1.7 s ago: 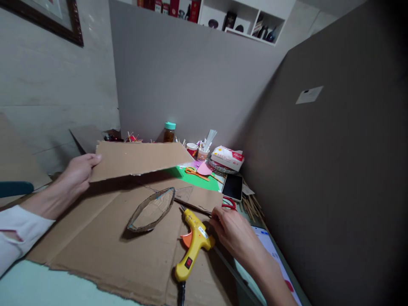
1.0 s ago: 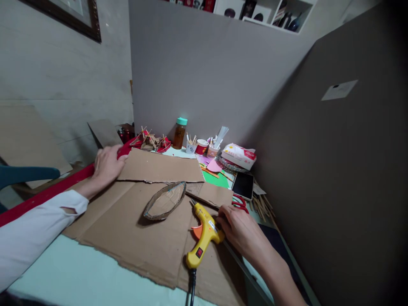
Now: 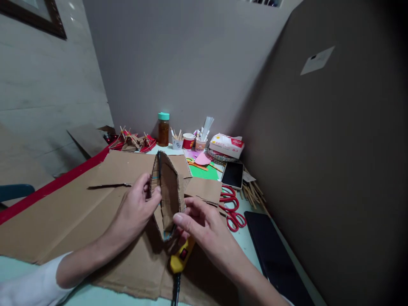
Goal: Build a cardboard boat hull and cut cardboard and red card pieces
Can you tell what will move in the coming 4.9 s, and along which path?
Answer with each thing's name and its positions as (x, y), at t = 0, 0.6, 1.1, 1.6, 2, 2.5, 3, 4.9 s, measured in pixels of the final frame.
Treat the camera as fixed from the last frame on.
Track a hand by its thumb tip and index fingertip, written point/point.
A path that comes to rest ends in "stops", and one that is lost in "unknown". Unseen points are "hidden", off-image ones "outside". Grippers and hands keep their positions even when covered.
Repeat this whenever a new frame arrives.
cardboard boat hull: (167, 194) (150, 193) (116, 225) (151, 200) (163, 200) (165, 206) (126, 173) hidden
left hand: (163, 188)/(157, 187) (168, 201)/(168, 190) (147, 200)/(150, 191) (168, 208)/(170, 202) (172, 205)/(180, 198) (172, 210)/(173, 216) (138, 185)/(136, 175) unknown
right hand: (174, 215)/(175, 207) (179, 216)/(180, 202) (189, 221)/(182, 209) (181, 218)/(182, 209) (179, 212)/(181, 204) unknown

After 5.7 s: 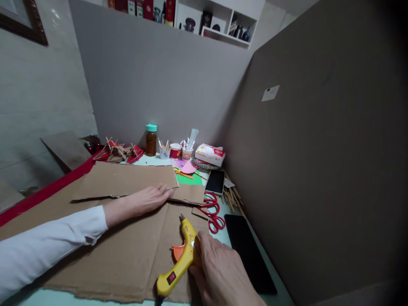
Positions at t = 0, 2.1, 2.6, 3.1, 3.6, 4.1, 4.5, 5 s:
yellow hot glue gun: (185, 253) (178, 271) stops
narrow red card strip: hidden hidden hidden (46, 165) (152, 165) (124, 196) stops
wide red card with brown back: hidden (219, 183) (220, 189) (294, 140) (233, 178) (157, 152) (33, 285) (89, 278)
left hand: (162, 197)/(175, 193) (113, 213)/(126, 207) unknown
right hand: (201, 267)/(195, 250) (276, 195)/(262, 182) (276, 191)/(259, 174) (357, 170)/(338, 154) (276, 179)/(267, 166) (203, 208)/(184, 188) (144, 284)/(125, 256) (190, 230)/(196, 201)

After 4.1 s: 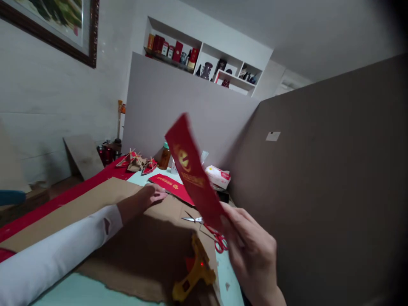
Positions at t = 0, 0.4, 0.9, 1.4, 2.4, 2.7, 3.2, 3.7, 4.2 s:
wide red card with brown back: (196, 174) (111, 256) (131, 266) (111, 276) (93, 291) (92, 291) (82, 300) (110, 257) (134, 210)
right hand: (226, 220)/(216, 204) (184, 270)/(168, 248) (210, 238)/(216, 216) (196, 252)/(201, 225) (170, 256)/(165, 260) (174, 256)/(167, 261) (172, 269)/(164, 277) outside outside

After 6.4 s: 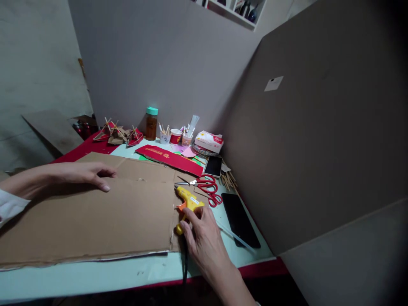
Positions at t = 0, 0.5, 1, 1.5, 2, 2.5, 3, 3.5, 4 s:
yellow hot glue gun: (189, 207) (178, 199) stops
wide red card with brown back: (89, 217) (107, 199) (114, 184) (122, 175) (165, 164) (155, 152) (109, 144) (85, 144) (80, 144)
red-handled scissors: (199, 183) (195, 182) (196, 180) (199, 165) (216, 165) (220, 161) (214, 162) (182, 175) (182, 179)
left hand: (111, 185)/(114, 174) (115, 170)/(117, 165) (116, 152)/(119, 156) (116, 139)/(121, 143) (134, 121)/(140, 127) (177, 174)/(172, 193) (161, 158)/(165, 178) (156, 148)/(153, 176) (156, 145)/(155, 171)
right hand: (184, 221)/(180, 212) (205, 185)/(198, 182) (208, 183)/(200, 180) (198, 164)/(197, 161) (200, 168)/(202, 161) (205, 165)/(205, 159) (201, 164)/(205, 162) (170, 186)/(167, 183) (172, 187)/(168, 183)

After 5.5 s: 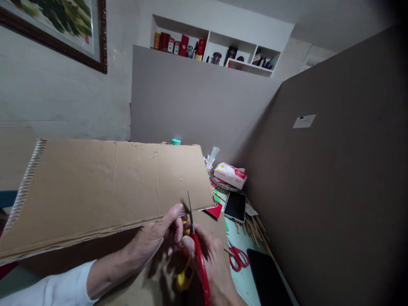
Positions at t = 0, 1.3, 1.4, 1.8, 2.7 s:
left hand: (183, 205)/(177, 243) (184, 212)/(181, 241) (184, 213)/(178, 245) (186, 211)/(179, 238) (186, 219)/(168, 264)
right hand: (179, 236)/(174, 238) (178, 234)/(180, 253) (179, 233)/(182, 256) (175, 234)/(180, 253) (181, 235)/(184, 259)

